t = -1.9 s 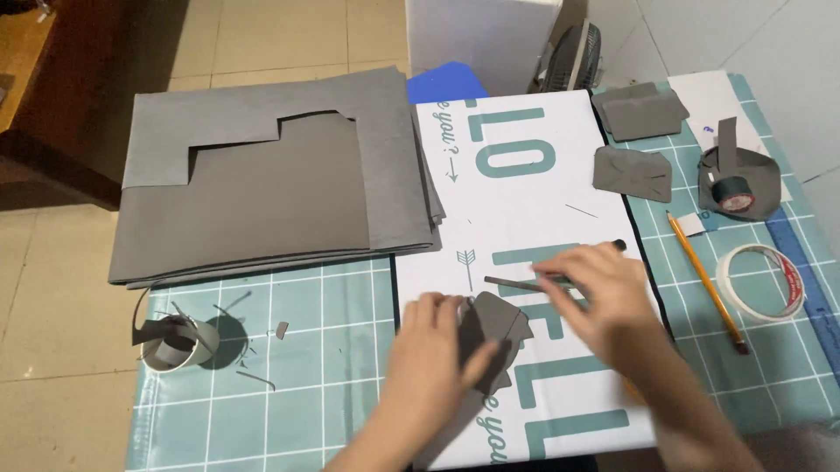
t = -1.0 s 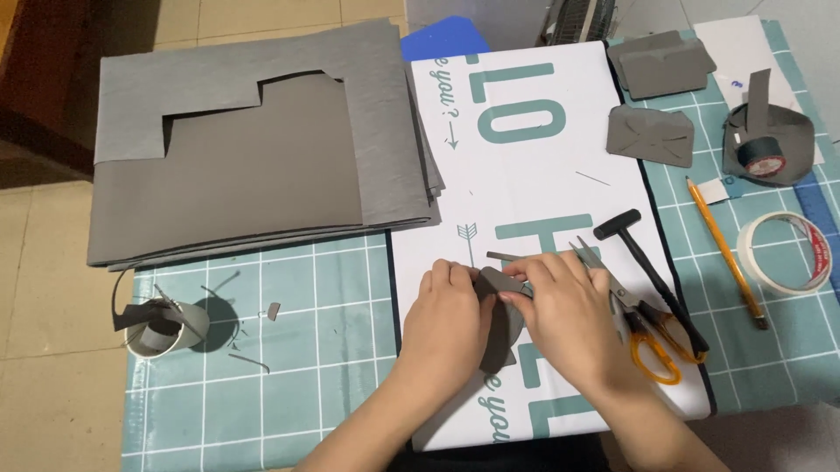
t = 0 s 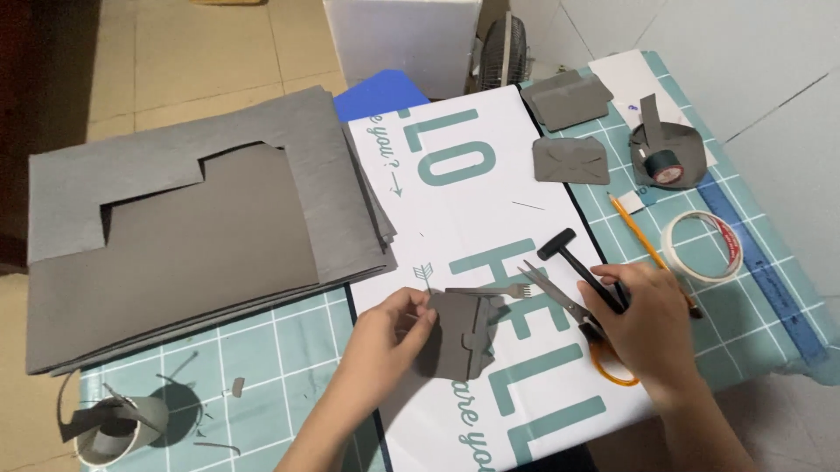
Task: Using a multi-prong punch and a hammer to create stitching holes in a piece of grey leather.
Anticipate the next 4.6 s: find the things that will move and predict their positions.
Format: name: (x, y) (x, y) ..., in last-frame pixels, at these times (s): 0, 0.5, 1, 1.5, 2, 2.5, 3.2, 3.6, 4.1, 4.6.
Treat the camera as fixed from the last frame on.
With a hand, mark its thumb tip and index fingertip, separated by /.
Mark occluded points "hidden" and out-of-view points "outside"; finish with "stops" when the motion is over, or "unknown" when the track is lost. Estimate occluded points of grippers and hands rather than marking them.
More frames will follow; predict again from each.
grey cat-shaped leather piece with tab: (459, 334) (452, 329) (434, 315) (445, 304) (445, 296) (450, 308) (448, 299) (444, 306) stops
metal multi-prong punch: (488, 291) (488, 291) (464, 291) (470, 250) (455, 253) (453, 256) (454, 252) (455, 260) (459, 260) (453, 267)
small black hammer: (597, 286) (608, 246) stops
left hand: (429, 315)/(431, 316) (430, 306)/(433, 292) (412, 292)/(413, 276) (415, 282)/(424, 261) (420, 278)/(424, 251) (421, 273)/(425, 262) (428, 285)/(427, 264) (427, 288)/(425, 261) (427, 294)/(428, 255) (425, 304)/(428, 260)
right hand: (581, 286)/(593, 272) (598, 241)/(612, 235) (484, 298)/(478, 289) (496, 246)/(478, 252) (466, 271)/(469, 265) (469, 284)/(472, 277) (474, 277)/(473, 280) (469, 288)/(474, 291) (469, 290)/(469, 277) (463, 290)/(470, 273)

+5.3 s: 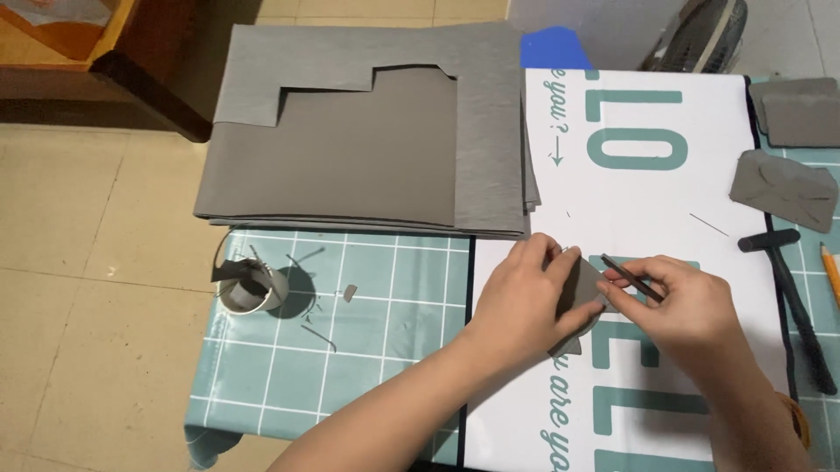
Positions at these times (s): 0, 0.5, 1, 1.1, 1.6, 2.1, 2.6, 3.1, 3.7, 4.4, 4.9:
grey cat-shaped leather piece with tab: (577, 296) (579, 296) (582, 300) (581, 300) (580, 300) (584, 302) (582, 300) (579, 302) (593, 288) (579, 294) (575, 295)
metal multi-prong punch: (634, 279) (629, 282) (631, 287) (630, 286) (629, 287) (631, 289) (629, 287) (623, 286) (654, 262) (631, 265) (629, 294)
left hand: (598, 306)/(575, 256) (598, 319)/(575, 252) (592, 322)/(574, 257) (592, 323)/(574, 257) (592, 323)/(572, 257) (595, 324)/(575, 258) (591, 324)/(573, 258) (584, 301)/(575, 258) (583, 275)/(584, 271) (573, 278)/(575, 285) (565, 289)/(554, 280)
right hand: (607, 289)/(610, 276) (606, 290)/(614, 272) (611, 295)/(621, 274) (611, 295)/(621, 274) (606, 296)/(619, 276) (604, 301)/(620, 277) (601, 300)/(619, 276) (604, 302)/(619, 277) (627, 278)/(625, 260) (617, 273)/(612, 271) (607, 299)/(616, 274)

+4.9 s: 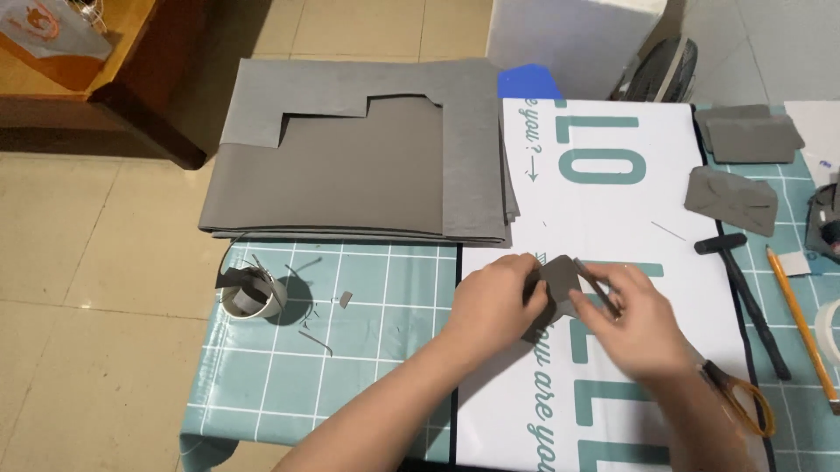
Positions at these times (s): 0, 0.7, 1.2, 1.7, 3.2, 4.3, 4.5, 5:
grey cat-shaped leather piece with tab: (551, 292) (553, 294) (556, 297) (556, 298) (563, 289) (565, 276) stops
metal multi-prong punch: (600, 291) (591, 296) (617, 312) stops
left hand: (541, 285)/(531, 278) (555, 329)/(542, 281) (557, 334)/(542, 280) (564, 327)/(540, 261) (564, 312)/(547, 258) (535, 249)/(543, 243) stops
right hand: (579, 295)/(587, 273) (583, 312)/(591, 284) outside/(591, 451) outside/(598, 444) (582, 271)/(582, 264) (609, 257)/(604, 244) stops

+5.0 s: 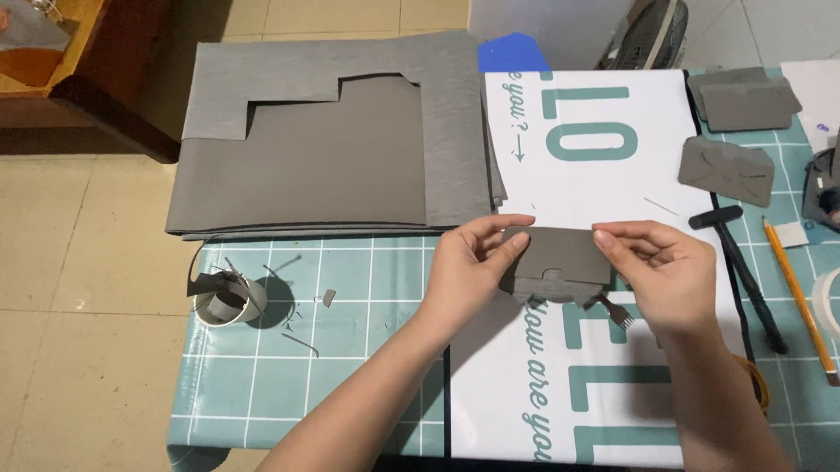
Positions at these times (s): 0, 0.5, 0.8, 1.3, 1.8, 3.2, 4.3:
grey cat-shaped leather piece with tab: (556, 264) (559, 262) (564, 279) (560, 280) (555, 291) (552, 303) (571, 306)
left hand: (522, 237)/(533, 227) (519, 239)/(538, 232) (531, 258)/(546, 261) (544, 253)/(550, 262) (545, 256)/(548, 263) (541, 255)/(544, 265) (551, 260)/(554, 271)
right hand: (600, 240)/(600, 227) (607, 243)/(612, 232) (596, 258)/(597, 250) (598, 263)/(593, 256) (626, 252)/(596, 267) (587, 277)/(584, 278) (614, 282)/(617, 263)

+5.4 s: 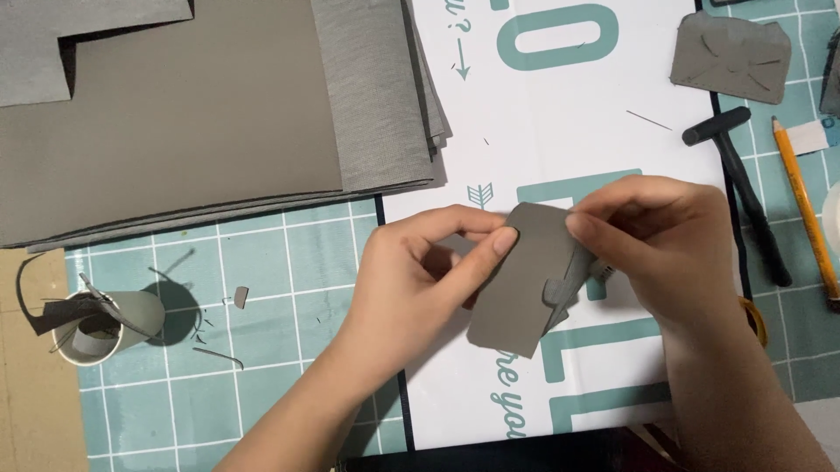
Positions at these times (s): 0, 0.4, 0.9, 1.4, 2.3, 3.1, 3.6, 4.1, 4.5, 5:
grey cat-shaped leather piece with tab: (528, 278) (503, 271) (503, 281) (505, 279) (504, 286) stops
metal multi-prong punch: (597, 267) (597, 267) (597, 267) (557, 236) (555, 236) (530, 161) (525, 167) (526, 167) (529, 167) (531, 187)
left hand: (508, 241)/(517, 237) (464, 298)/(478, 241) (473, 321)/(497, 269) (492, 315)/(496, 294) (488, 320)/(510, 270) (477, 310)/(511, 263) stops
right hand: (571, 220)/(575, 221) (532, 230)/(532, 225) (514, 239)/(523, 242) (566, 253)/(581, 241) (581, 237)/(599, 237) (521, 184)/(515, 186) (519, 190)/(525, 199) (520, 193)/(531, 201) (521, 196)/(534, 203) (517, 217)/(533, 223)

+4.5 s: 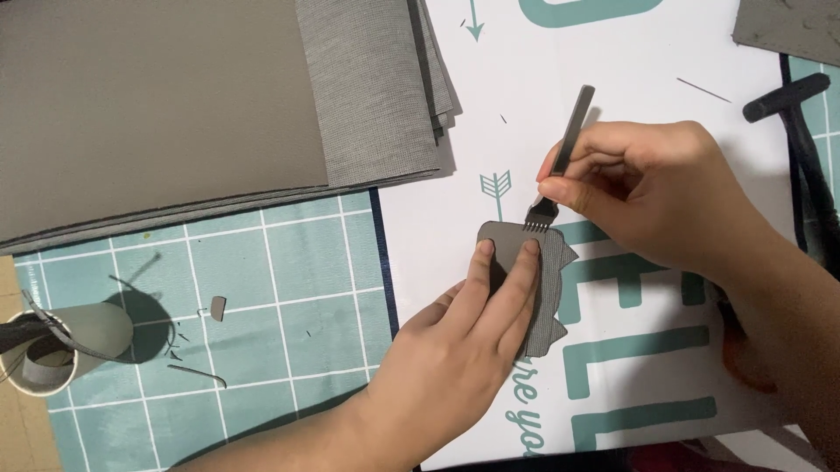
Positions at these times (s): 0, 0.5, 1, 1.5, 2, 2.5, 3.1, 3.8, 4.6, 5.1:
metal multi-prong punch: (563, 157) (570, 187) (566, 213) (581, 231) (596, 247) (585, 243) (580, 244) (580, 247) (578, 238) (589, 238)
small black hammer: (808, 167) (808, 167) (808, 167) (808, 167) (825, 173) (709, 276) (707, 277) outside (824, 280) (726, 277)
left hand: (494, 324)/(533, 269) (494, 320)/(532, 271) (513, 268)/(531, 225) (586, 250)/(585, 221) (586, 259)/(583, 241) (579, 258)/(580, 242) (580, 255)/(583, 244) (578, 256)/(581, 244) (580, 253)/(583, 239) (582, 253)/(584, 238)
right hand: (546, 189)/(562, 197) (543, 218)/(563, 225) (543, 235)/(617, 257) (576, 253)/(576, 226) outside (799, 388)/(812, 325) (838, 388)/(832, 319) outside outside (801, 371)/(808, 314)

